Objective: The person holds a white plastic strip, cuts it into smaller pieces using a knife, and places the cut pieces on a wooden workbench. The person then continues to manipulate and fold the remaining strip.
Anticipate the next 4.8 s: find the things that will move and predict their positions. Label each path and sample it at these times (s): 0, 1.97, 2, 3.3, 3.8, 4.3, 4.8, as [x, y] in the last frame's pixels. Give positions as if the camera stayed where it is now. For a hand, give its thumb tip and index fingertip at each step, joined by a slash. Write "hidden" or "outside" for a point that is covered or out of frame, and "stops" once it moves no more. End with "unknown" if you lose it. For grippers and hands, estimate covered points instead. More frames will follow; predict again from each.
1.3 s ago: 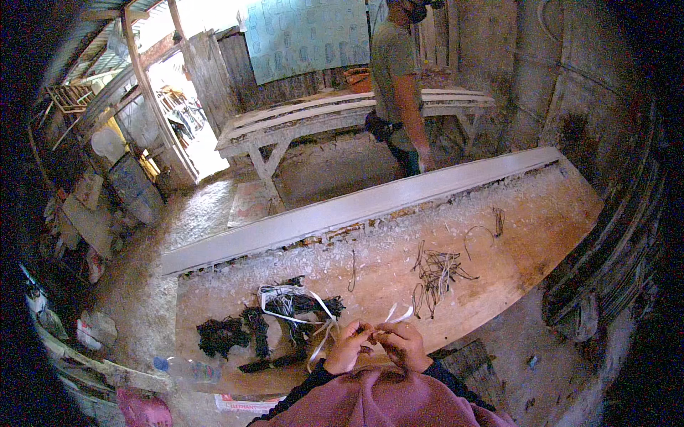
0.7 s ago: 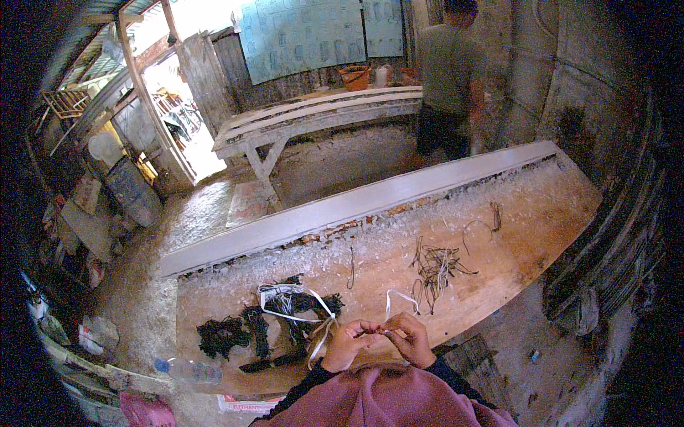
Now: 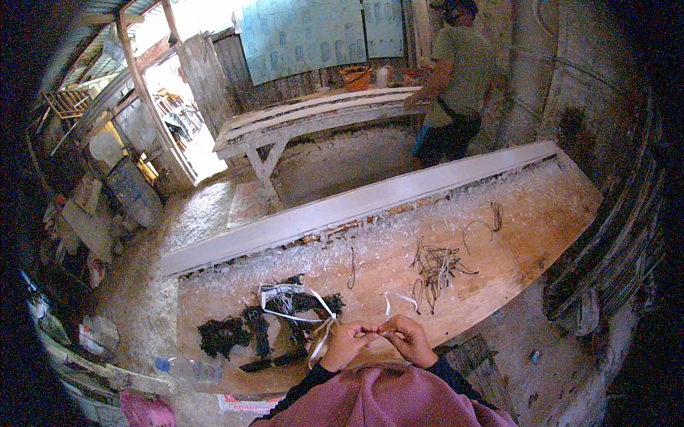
white plastic strip: [388, 310] [388, 313] [388, 310] [379, 328] stops

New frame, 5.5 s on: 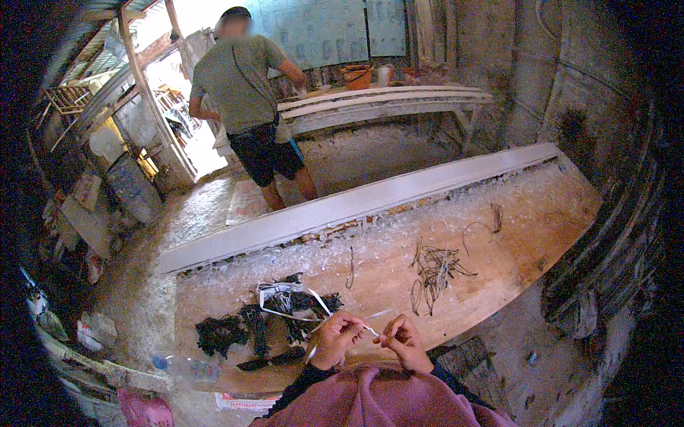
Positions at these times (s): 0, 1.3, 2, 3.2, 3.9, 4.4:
white plastic strip: [372, 330] [378, 324] [365, 353] outside outside outside
left hand: [360, 325]/[358, 323] [350, 331]/[351, 325] [355, 345]/[350, 332] outside outside outside
right hand: [381, 339]/[390, 334] [413, 316]/[407, 314] [385, 355]/[385, 347] outside outside outside

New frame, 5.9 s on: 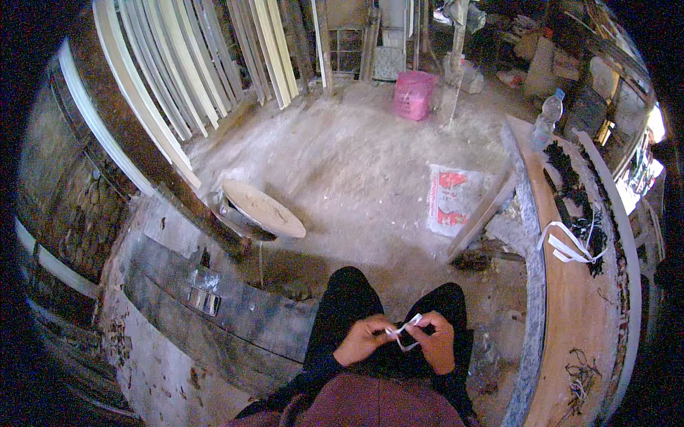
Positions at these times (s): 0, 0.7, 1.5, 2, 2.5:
white plastic strip: [402, 333] [374, 328] [430, 343] [360, 335] [384, 341]
left hand: [394, 338]/[397, 336] [357, 307]/[354, 304] [402, 380]/[408, 379] [349, 308]/[346, 309] [377, 326]/[380, 324]
right hand: [412, 328]/[420, 329] [399, 357]/[396, 351] [444, 316]/[447, 313] [381, 373]/[377, 366] [394, 364]/[396, 358]

